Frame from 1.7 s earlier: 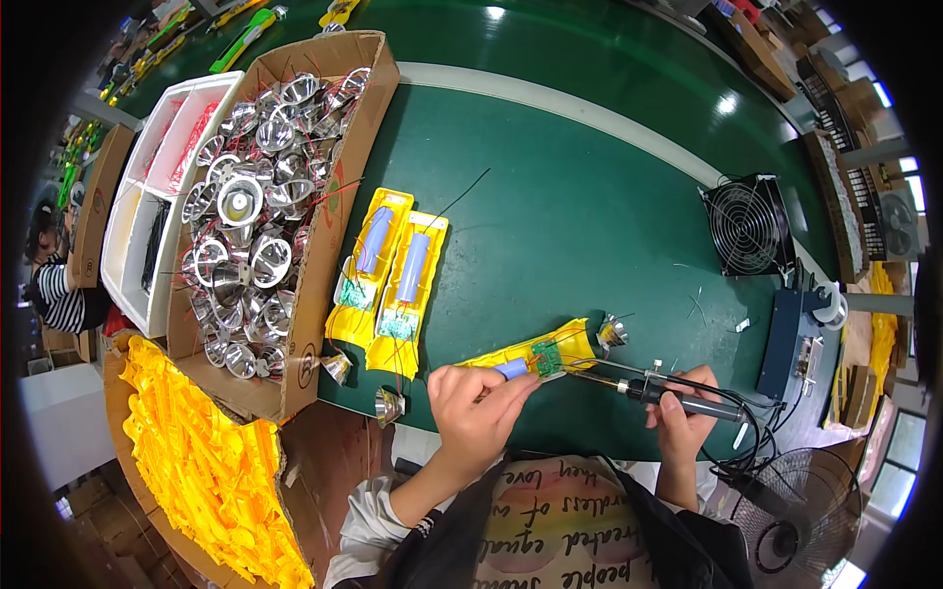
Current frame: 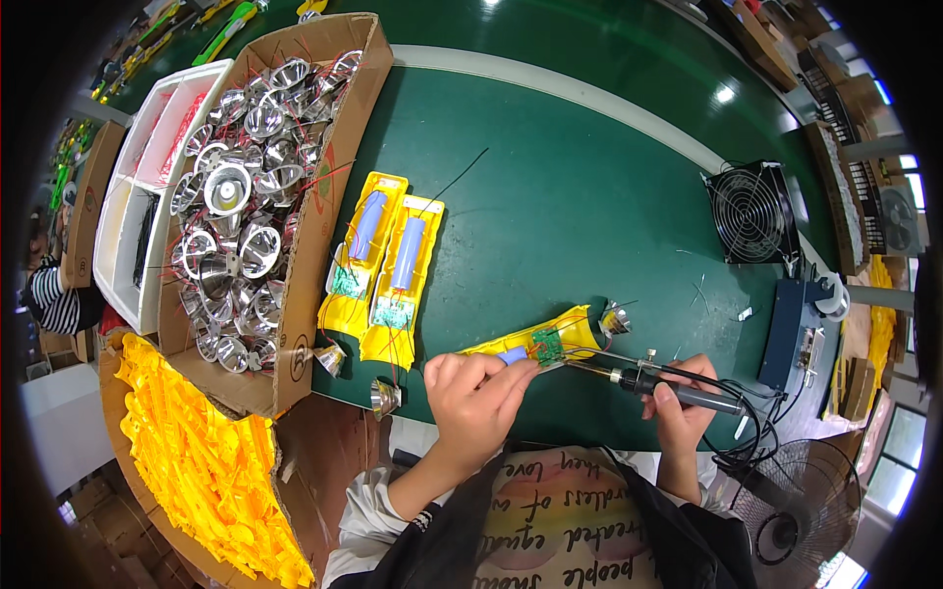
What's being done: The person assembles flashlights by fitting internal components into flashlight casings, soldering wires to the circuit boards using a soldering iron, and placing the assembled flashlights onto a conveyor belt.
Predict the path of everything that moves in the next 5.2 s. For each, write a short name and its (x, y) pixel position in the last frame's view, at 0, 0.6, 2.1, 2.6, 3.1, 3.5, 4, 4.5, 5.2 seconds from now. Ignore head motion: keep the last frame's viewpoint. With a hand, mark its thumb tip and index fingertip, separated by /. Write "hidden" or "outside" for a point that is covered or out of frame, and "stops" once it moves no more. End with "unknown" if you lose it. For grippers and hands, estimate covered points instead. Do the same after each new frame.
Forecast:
black soldering iron: (648, 384) (681, 386) (647, 405) (646, 406) (649, 406) (677, 398) (650, 401) (662, 395) (697, 379)
right hand: (657, 386)/(671, 377) (699, 386)/(704, 381) (645, 413)/(666, 406) (645, 412)/(666, 406) (649, 413)/(671, 405) (685, 404)/(697, 396) (651, 407)/(670, 400) (671, 394)/(682, 390) (718, 377)/(711, 370)

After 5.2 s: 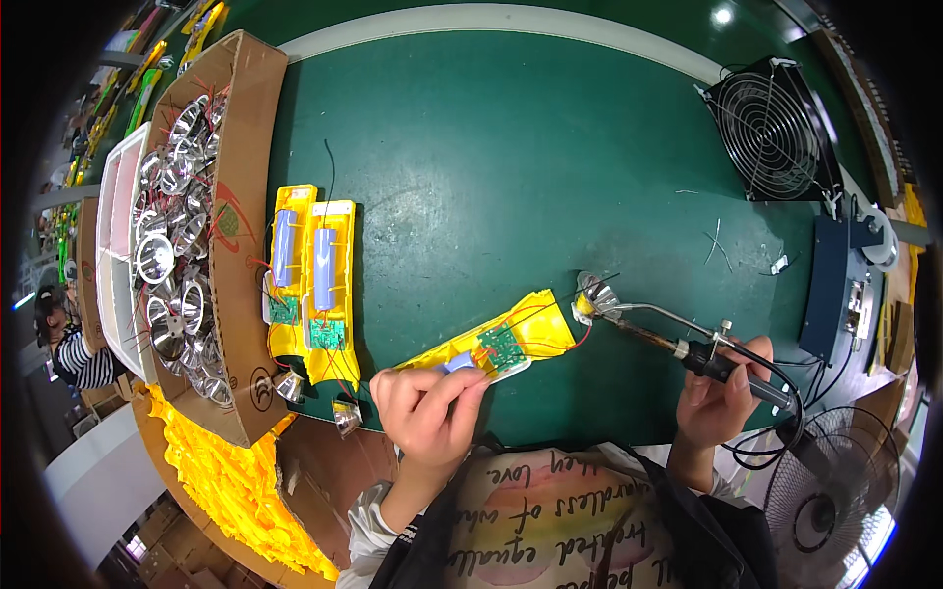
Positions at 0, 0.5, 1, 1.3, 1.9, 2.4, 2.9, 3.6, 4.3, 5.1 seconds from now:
black soldering iron: (715, 365) (711, 369) (718, 364) (754, 346) (802, 306) (791, 304) (785, 291) (774, 265) (771, 262) (775, 258)
yellow flashlight casing with battery and reflector: (480, 350) (477, 359) (479, 356) (480, 355) (430, 67) outside outside stops
left hand: (482, 379)/(472, 372) (477, 393)/(470, 388) (481, 387)/(471, 383) (473, 396)/(455, 380) (425, 139)/(372, 115) outside (278, 294)/(261, 290) (378, 366)/(323, 354) (378, 351)/(355, 354) (344, 398)/(334, 392)
right hand: (742, 366)/(734, 351) (736, 375)/(739, 361) (740, 370)/(739, 354) (780, 355)/(771, 341) (822, 317)/(811, 306) (812, 304)/(799, 303) (806, 292)/(793, 291) (792, 272)/(786, 270) (791, 269)/(787, 263) (794, 264)/(788, 255)

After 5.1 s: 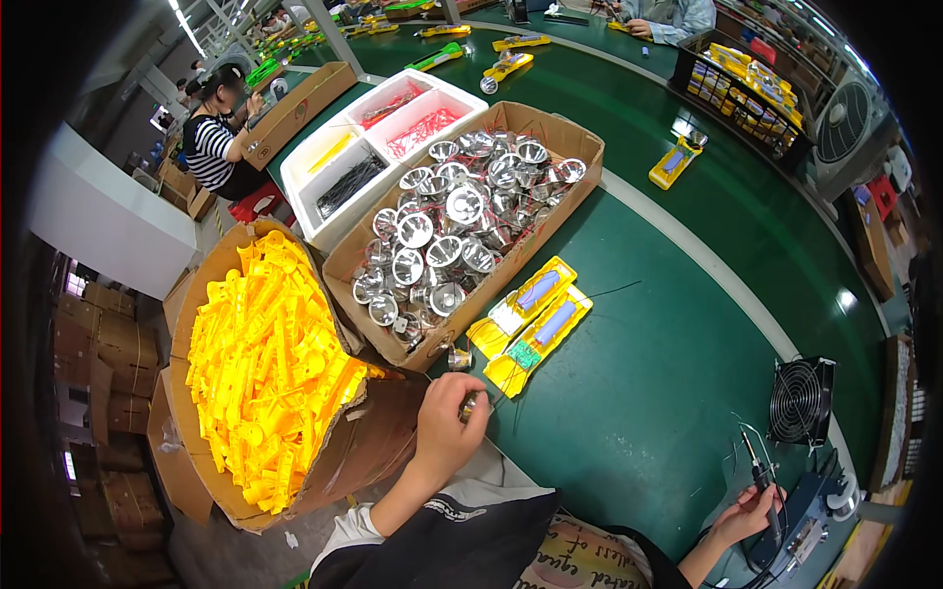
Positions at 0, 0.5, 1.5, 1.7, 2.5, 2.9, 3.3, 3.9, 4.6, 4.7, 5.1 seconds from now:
black soldering iron: (763, 482) (763, 480) (763, 488) (767, 498) (783, 513) (787, 513) (790, 519) (751, 550) (679, 535) (667, 531) (653, 510)
yellow flashlight casing with battery and reflector: (541, 339) (540, 340) (568, 371) (604, 407) (623, 427) stops
left hand: (483, 395)/(478, 387) (495, 405)/(490, 399) (539, 430)/(526, 408) (559, 457)/(551, 436) (563, 464)/(567, 452) (558, 468)/(563, 457) (544, 466)/(549, 459) (561, 445)/(563, 440) (565, 452)/(567, 447) stops
right hand: (774, 489)/(772, 484) (775, 487)/(773, 481) (776, 495)/(773, 491) (776, 505)/(778, 499) (789, 523)/(783, 520) (791, 524)/(785, 519) (793, 533)/(788, 525) (762, 563)/(767, 554) (702, 540)/(700, 542) (667, 540)/(680, 537) (648, 519)/(673, 511)

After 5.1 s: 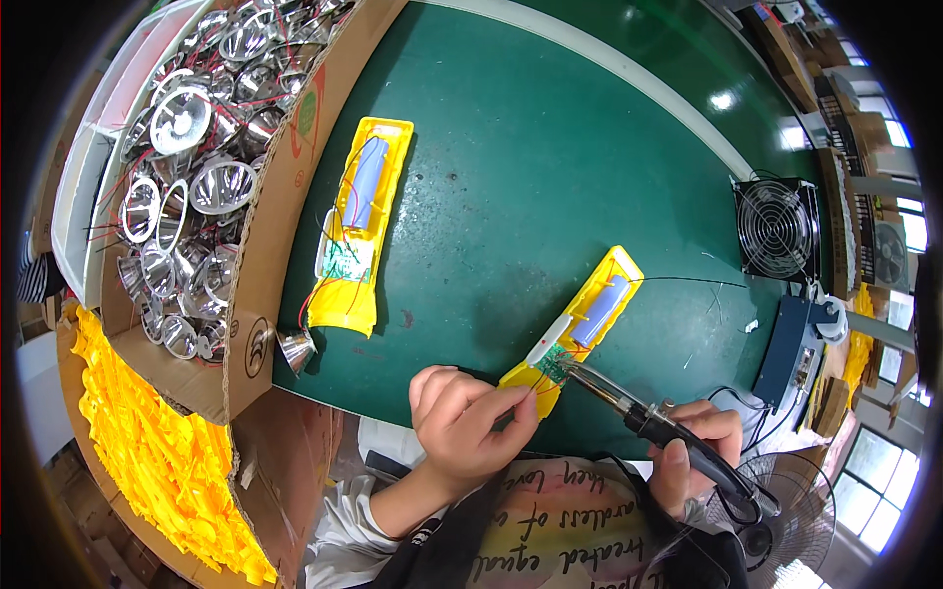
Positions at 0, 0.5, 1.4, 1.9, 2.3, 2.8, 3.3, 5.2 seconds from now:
black soldering iron: (663, 431) (663, 425) (662, 422) (663, 421) (668, 427) (666, 426) (671, 415) (677, 406)
right hand: (662, 446)/(688, 424) (666, 438)/(687, 421) (670, 432)/(689, 424) (673, 429)/(688, 421) (680, 440)/(697, 426) (680, 438)/(694, 422) (697, 418)/(699, 403) (693, 417)/(710, 401)

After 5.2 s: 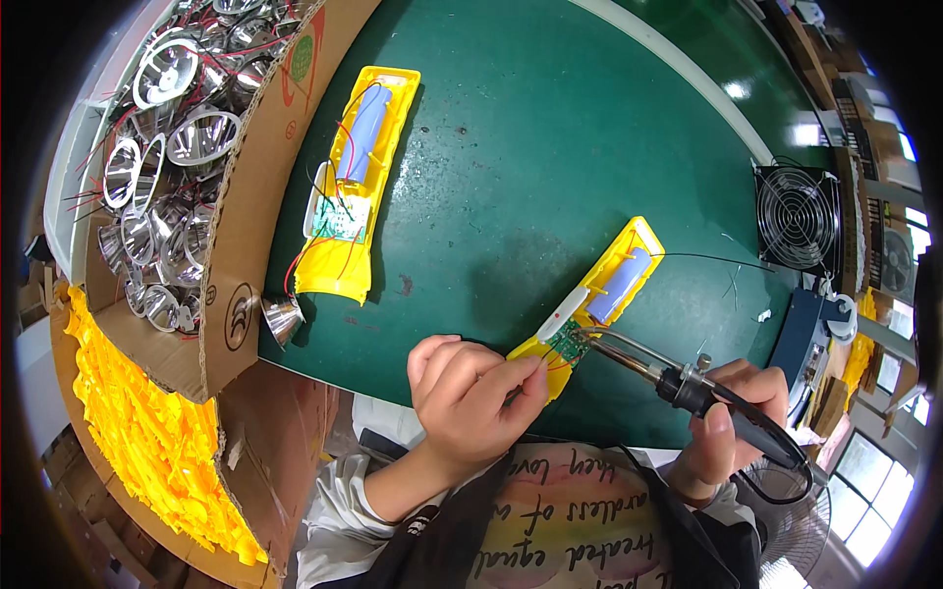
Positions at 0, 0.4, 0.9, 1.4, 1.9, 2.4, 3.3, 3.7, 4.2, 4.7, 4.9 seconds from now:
black soldering iron: (698, 396) (694, 394) (692, 389) (692, 390) (725, 402) (765, 395) (763, 357) (750, 346) (764, 340) (769, 340) (771, 343)
right hand: (715, 409)/(731, 392) (707, 404)/(727, 388) (705, 403)/(727, 383) (701, 405)/(725, 385) (739, 418)/(757, 396) (797, 415)/(797, 388) (780, 359)/(774, 355) (768, 350)/(762, 344) (780, 345)/(776, 344) (784, 344)/(778, 343) (787, 349)/(779, 348)

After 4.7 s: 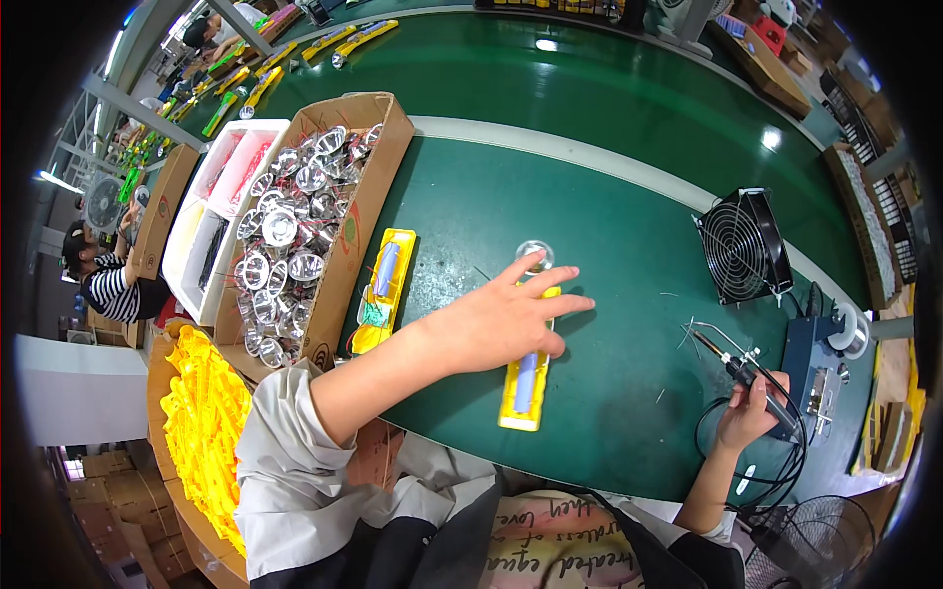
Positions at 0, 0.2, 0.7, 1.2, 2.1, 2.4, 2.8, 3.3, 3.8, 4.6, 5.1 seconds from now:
black soldering iron: (747, 377) (750, 379) (751, 380) (747, 376) (735, 376) (731, 389) (656, 420) (636, 416) stops
yellow flashlight casing with battery and reflector: (528, 361) (526, 354) (516, 370) (504, 391) (514, 391) (516, 391) (519, 392) (522, 393) (523, 392) (522, 393) hidden
left hand: (532, 344)/(557, 344) (511, 340)/(532, 321) (507, 390)/(510, 341) (409, 419)/(419, 401) (504, 415)/(496, 409) stops
right hand: (762, 376)/(761, 378) (767, 379)/(761, 381) (766, 382)/(765, 379) (761, 379)/(761, 375) (747, 374)/(751, 375) (746, 387)/(748, 390) (672, 414)/(683, 408) (649, 412)/(662, 405) stops

